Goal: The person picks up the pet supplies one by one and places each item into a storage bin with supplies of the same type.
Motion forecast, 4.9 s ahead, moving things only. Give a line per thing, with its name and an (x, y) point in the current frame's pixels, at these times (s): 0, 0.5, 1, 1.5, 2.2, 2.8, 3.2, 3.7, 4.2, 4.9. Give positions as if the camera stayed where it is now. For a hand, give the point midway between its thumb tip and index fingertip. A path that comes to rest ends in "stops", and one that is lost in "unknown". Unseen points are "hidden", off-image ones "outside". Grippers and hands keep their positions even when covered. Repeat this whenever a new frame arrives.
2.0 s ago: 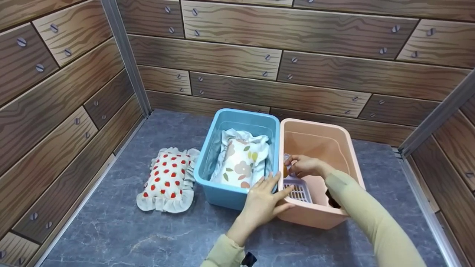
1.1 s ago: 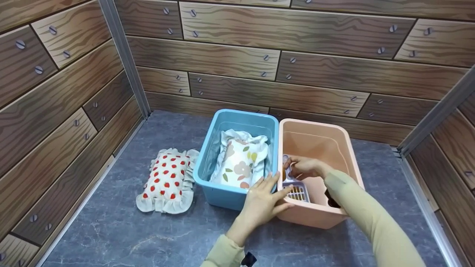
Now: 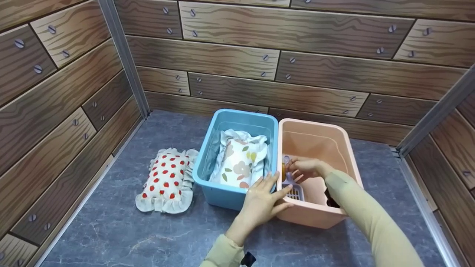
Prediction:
left hand: (298, 197) (298, 197) (298, 197) (297, 197) (297, 198) (297, 198) (297, 198) (296, 195) (280, 186) (257, 180)
right hand: (292, 173) (292, 174) (293, 173) (296, 166) (300, 146) (308, 130) (314, 124) (316, 124) (314, 134) (306, 156)

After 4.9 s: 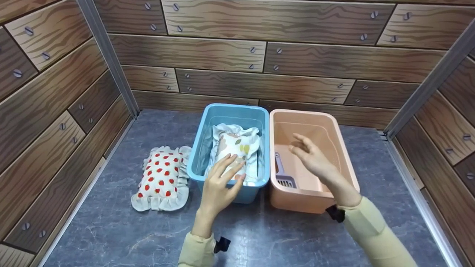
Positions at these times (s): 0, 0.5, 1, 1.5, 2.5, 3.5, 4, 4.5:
left hand: (251, 171) (231, 169) (211, 169) (197, 167) (183, 173) (166, 180) (163, 179) (162, 178)
right hand: (297, 144) (283, 162) (273, 170) (269, 173) stops

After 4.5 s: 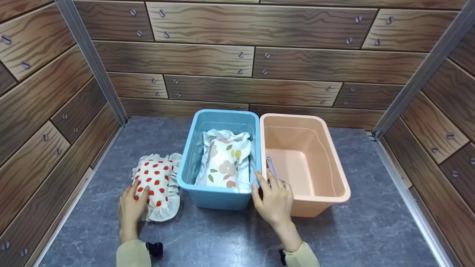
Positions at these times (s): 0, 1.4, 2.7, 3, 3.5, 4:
strawberry-print ruffled pillow: (154, 185) (154, 185) (152, 183) (150, 182) (147, 179) (143, 175)

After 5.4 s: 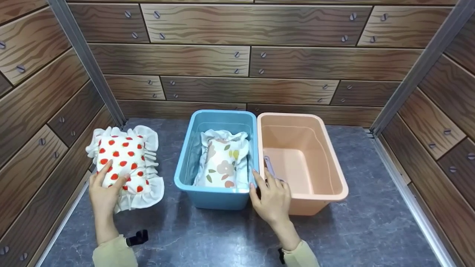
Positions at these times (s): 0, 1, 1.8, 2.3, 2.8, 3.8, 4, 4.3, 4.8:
strawberry-print ruffled pillow: (123, 165) (131, 154) (136, 149) (145, 146) (151, 146) (162, 147) (165, 148) (170, 147) (179, 147)
left hand: (130, 171) (138, 160) (143, 154) (150, 152) (156, 151) (166, 152) (169, 152) (174, 151) (182, 151)

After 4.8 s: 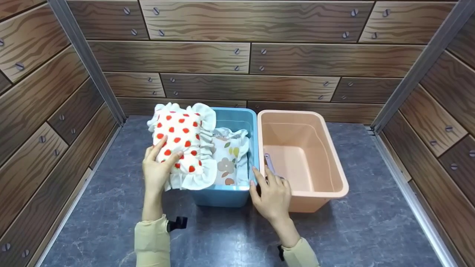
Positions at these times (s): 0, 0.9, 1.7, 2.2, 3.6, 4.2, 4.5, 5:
strawberry-print ruffled pillow: (179, 145) (192, 144) (205, 146) (211, 146) (218, 151) (220, 153) stops
left hand: (183, 148) (195, 146) (207, 146) (213, 146) (219, 152) (219, 154) stops

